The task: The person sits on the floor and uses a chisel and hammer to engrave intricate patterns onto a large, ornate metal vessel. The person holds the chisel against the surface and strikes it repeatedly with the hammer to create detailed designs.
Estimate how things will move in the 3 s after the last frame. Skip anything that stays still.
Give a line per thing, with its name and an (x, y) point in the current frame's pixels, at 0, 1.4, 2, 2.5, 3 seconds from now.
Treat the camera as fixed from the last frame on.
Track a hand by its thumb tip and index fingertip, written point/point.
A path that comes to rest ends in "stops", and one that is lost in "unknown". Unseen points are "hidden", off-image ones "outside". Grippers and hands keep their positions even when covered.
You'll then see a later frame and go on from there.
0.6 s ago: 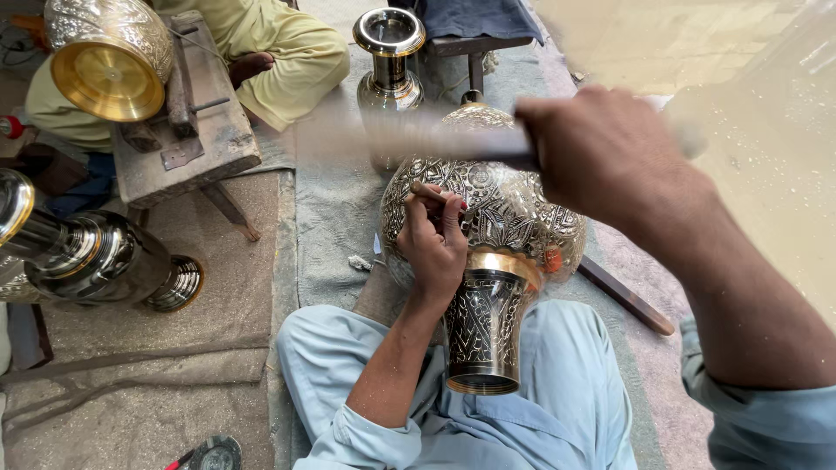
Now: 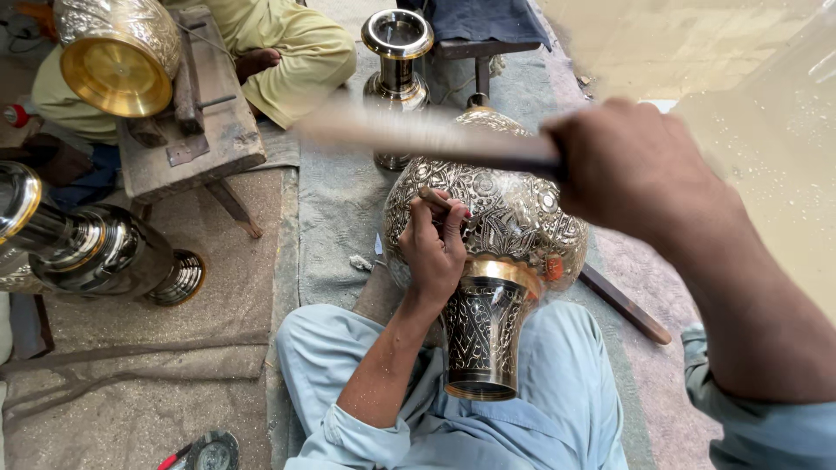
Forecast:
long wooden striking stick: (494, 146) (514, 156) (559, 176) (696, 132) (697, 70)
small metal chisel: (439, 202) (443, 204) (457, 204) (448, 192) (478, 181)
left hand: (459, 206)/(449, 202) (465, 205)/(454, 200) (474, 210)/(465, 202) (465, 200)/(456, 188) (494, 202)/(485, 180)
right hand: (563, 163)/(550, 162) (563, 159)/(555, 162) (599, 174)/(595, 177) (550, 169)/(556, 169) (590, 155)/(612, 158)

